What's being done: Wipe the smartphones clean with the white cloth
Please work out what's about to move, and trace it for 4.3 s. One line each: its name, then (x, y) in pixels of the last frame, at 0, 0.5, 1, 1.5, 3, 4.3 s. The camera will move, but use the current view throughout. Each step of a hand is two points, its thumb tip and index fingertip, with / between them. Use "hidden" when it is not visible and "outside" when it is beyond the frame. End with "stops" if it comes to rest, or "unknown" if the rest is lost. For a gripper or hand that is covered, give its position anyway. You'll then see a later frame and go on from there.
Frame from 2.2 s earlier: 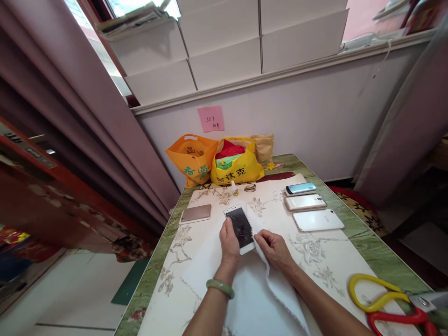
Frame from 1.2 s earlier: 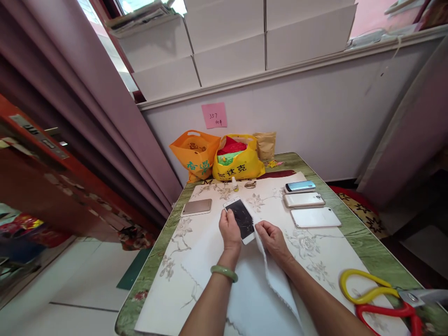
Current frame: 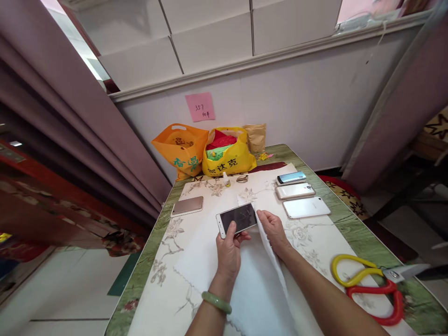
white smartphone with black screen: (237, 219) (241, 224) (234, 229) (245, 246) (231, 220) (237, 225)
left hand: (236, 222)/(236, 221) (239, 227)/(239, 229) (227, 216)/(232, 217) (244, 224)/(248, 230) (227, 222)/(229, 229) (230, 209)/(235, 214)
right hand: (259, 212)/(260, 224) (260, 213)/(262, 223) (245, 231)/(251, 238) (253, 218)/(255, 225) (248, 227)/(254, 232) (248, 224)/(258, 231)

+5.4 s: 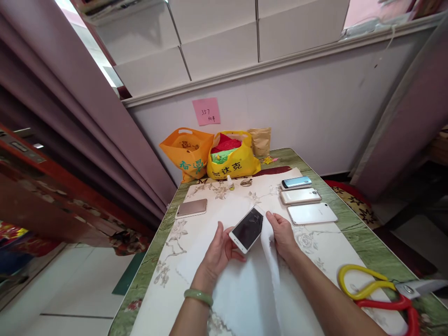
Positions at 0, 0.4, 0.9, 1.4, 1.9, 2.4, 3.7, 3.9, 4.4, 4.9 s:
white smartphone with black screen: (247, 230) (240, 218) (237, 227) (232, 231) (231, 231) (228, 230) hidden (238, 242) (240, 242) (241, 232)
white cloth: (246, 280) (253, 282) (250, 283) (247, 281) (255, 270) (237, 281) (241, 296) stops
left hand: (226, 224)/(245, 230) (236, 219)/(240, 216) (229, 221)/(234, 220) (216, 222)/(233, 217) (220, 221)/(235, 218) (226, 225)/(234, 225) unknown
right hand: (267, 214)/(267, 222) (257, 221)/(262, 227) (255, 225)/(262, 233) (265, 218)/(259, 221) (292, 212)/(289, 213) (239, 229)/(239, 219) (253, 239)/(249, 231) (248, 243)/(244, 238) (246, 234)/(250, 227) (231, 248)/(231, 248)

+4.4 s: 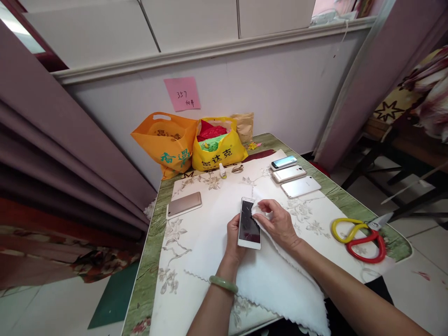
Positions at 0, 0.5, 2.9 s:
white smartphone with black screen: (250, 223) (249, 214) (245, 229)
left hand: (251, 219)/(250, 218) (252, 216)/(251, 216) (241, 214)/(244, 215)
right hand: (256, 214)/(257, 207) (247, 230)/(245, 231) (237, 201)/(240, 205)

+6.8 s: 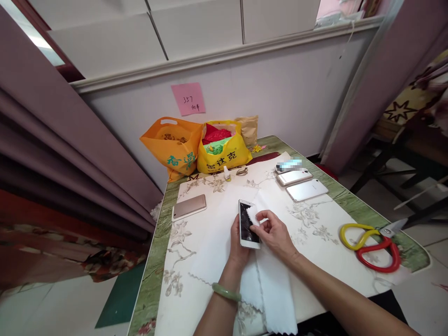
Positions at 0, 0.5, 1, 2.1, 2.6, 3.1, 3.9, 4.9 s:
white cloth: (265, 271) (274, 257) (264, 270) (264, 273) (260, 274) (259, 272) stops
right hand: (252, 226)/(255, 222) (296, 201)/(299, 202) (244, 225)/(241, 226) (248, 215)/(253, 220) (242, 230)/(241, 229) (245, 227)/(245, 228) (242, 210)/(245, 212) (248, 221)/(250, 223)

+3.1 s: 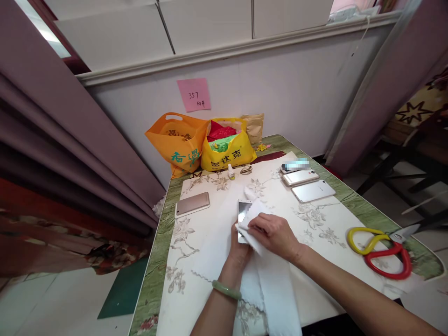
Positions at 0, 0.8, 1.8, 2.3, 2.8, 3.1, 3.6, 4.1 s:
white smartphone with black screen: (244, 220) (251, 231) (251, 217) (249, 224) (254, 223) (250, 220) (248, 221) (251, 232)
white cloth: (265, 273) (266, 273) (268, 272) (266, 265) (266, 260) (268, 255) (270, 263) (268, 268)
left hand: (247, 219)/(250, 222) (252, 219)/(255, 224) (257, 223)/(255, 222) (251, 219)/(252, 222) (257, 222)/(257, 223) (259, 224)/(257, 219) (254, 222)/(252, 213) (256, 220)/(255, 223)
right hand: (250, 226)/(250, 227) (247, 209)/(250, 210) (254, 220)/(256, 222) (251, 213)/(254, 215) (257, 197)/(259, 200) (287, 189)/(287, 193) (257, 209)/(252, 207) (246, 209)/(247, 209)

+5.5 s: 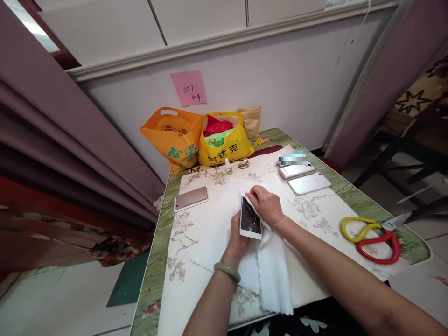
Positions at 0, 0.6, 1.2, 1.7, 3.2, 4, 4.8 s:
white smartphone with black screen: (251, 217) (250, 222) (250, 219) (250, 224) (261, 221) (244, 197) (248, 196)
left hand: (251, 211)/(251, 217) (249, 212)/(251, 216) (254, 213)/(253, 216) (254, 214)/(253, 217) (258, 203)/(258, 211) (233, 184)/(238, 191) (238, 183)/(240, 197)
right hand: (249, 193)/(252, 196) (243, 200)/(248, 203) (249, 196)/(251, 197) (243, 202)/(245, 204) (264, 192)/(264, 201) (259, 199)/(265, 209) (262, 200)/(264, 209)

